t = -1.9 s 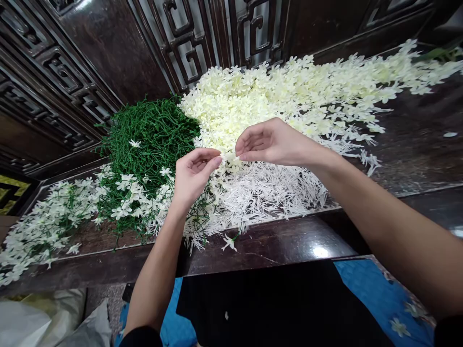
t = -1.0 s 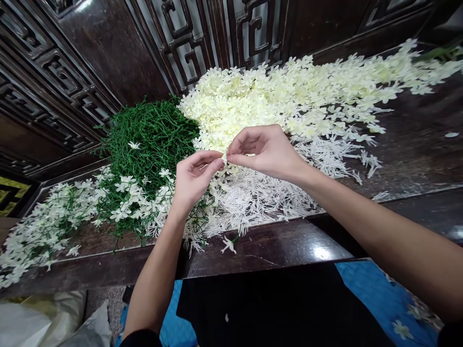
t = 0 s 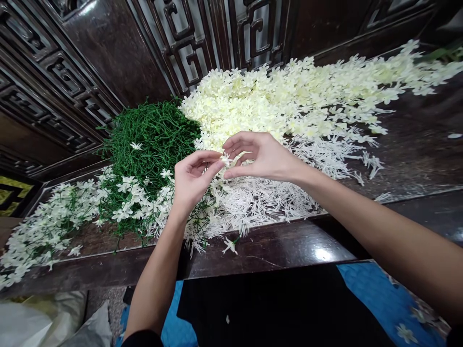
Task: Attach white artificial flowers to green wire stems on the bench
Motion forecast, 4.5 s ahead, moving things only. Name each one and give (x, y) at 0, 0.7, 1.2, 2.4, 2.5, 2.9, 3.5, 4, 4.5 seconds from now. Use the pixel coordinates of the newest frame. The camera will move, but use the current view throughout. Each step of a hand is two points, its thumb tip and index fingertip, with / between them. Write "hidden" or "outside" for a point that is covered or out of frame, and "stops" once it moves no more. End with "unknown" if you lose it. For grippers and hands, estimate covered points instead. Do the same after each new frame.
green wire stem: hidden (205, 156) (216, 170) (224, 164) stops
white artificial flower: (226, 159) (234, 147) (234, 151) (233, 158) (232, 158) (231, 159) (229, 160) (230, 161) (230, 165)
left hand: (228, 163)/(222, 157) (214, 158)/(200, 150) (223, 161)/(223, 159) (223, 164)/(229, 169) (222, 163)/(228, 169) (223, 163)/(228, 170) (226, 162)/(231, 169) (227, 163)/(231, 170) (226, 165)/(231, 173)
right hand: (224, 181)/(221, 154) (227, 157)/(233, 153) (227, 161)/(229, 159) (231, 163)/(227, 164) (231, 164)/(227, 164) (230, 163)/(226, 166) (229, 164)/(225, 167) (232, 165)/(225, 168) (233, 168)/(227, 172)

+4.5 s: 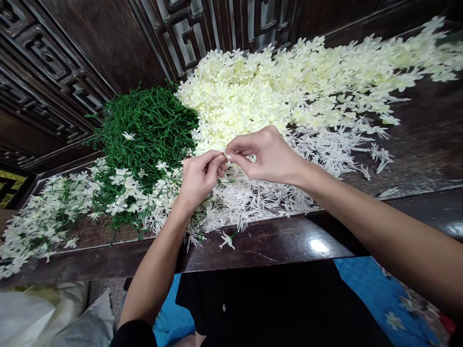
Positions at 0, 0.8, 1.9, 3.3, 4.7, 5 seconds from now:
green wire stem: (223, 159) (206, 160) (195, 158) stops
white artificial flower: (228, 157) (192, 131) (190, 135) (179, 130) stops
white artificial flower: hidden hidden (228, 150) (217, 152) (221, 155) (222, 157)
left hand: (223, 157)/(229, 166) (200, 135)/(199, 148) (218, 155)/(207, 161) (220, 155)/(212, 149) stops
right hand: (231, 160)/(224, 164) (236, 157)/(233, 160) (233, 149)/(226, 137) (236, 179)/(235, 176) (224, 159)/(229, 161) (229, 156)/(229, 160)

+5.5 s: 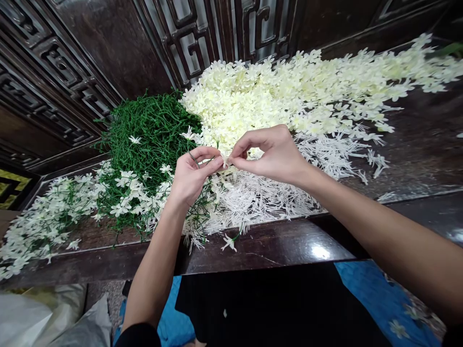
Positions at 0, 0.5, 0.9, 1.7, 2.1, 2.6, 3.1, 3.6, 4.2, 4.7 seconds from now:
green wire stem: (196, 161) (198, 163) (199, 163) (198, 162) (198, 163) (197, 162) (203, 161) (205, 172) (211, 173) (213, 176)
white artificial flower: (189, 134) (192, 133) (195, 133) (192, 132) (195, 133) (193, 130) (217, 149) (220, 175) (226, 178) (228, 182)
white artificial flower: (226, 159) (225, 160) (225, 159) (225, 160) (225, 158) (226, 156) (233, 148) (231, 153) stops
right hand: (232, 160)/(233, 164) (230, 160)/(228, 164) (230, 161)/(228, 164) (229, 159)/(228, 163) (228, 159)/(230, 164) (220, 168)/(221, 163) (228, 154)/(233, 159) (231, 157)/(229, 162) stops

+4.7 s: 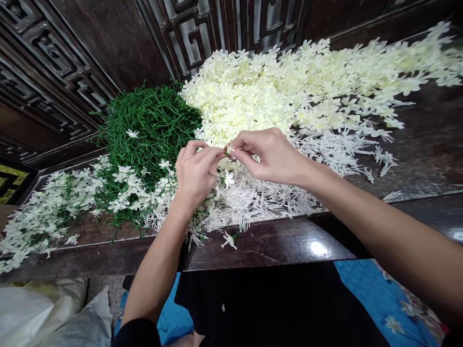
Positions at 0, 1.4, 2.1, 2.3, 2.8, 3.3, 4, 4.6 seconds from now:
green wire stem: (213, 173) (214, 175) (217, 170) (216, 169) (216, 172) (210, 148) hidden hidden
white artificial flower: (229, 178) (229, 179) (240, 173) (239, 169) (240, 173) (238, 160) hidden hidden
white artificial flower: (229, 149) (226, 148) (233, 149) (233, 150) (232, 154) (235, 139) hidden hidden
left hand: (224, 153)/(224, 155) (222, 152)/(224, 152) (223, 154)/(229, 156) (225, 155)/(231, 158) (225, 158)/(237, 163) (178, 137)/(171, 118) (209, 164)/(206, 154) (182, 165)/(181, 161)
right hand: (234, 154)/(231, 159) (228, 167)/(220, 139) (231, 156)/(225, 157) (232, 156)/(224, 159) (235, 159)/(227, 166) (230, 147)/(230, 148) (226, 151)/(221, 146) (227, 151)/(222, 149)

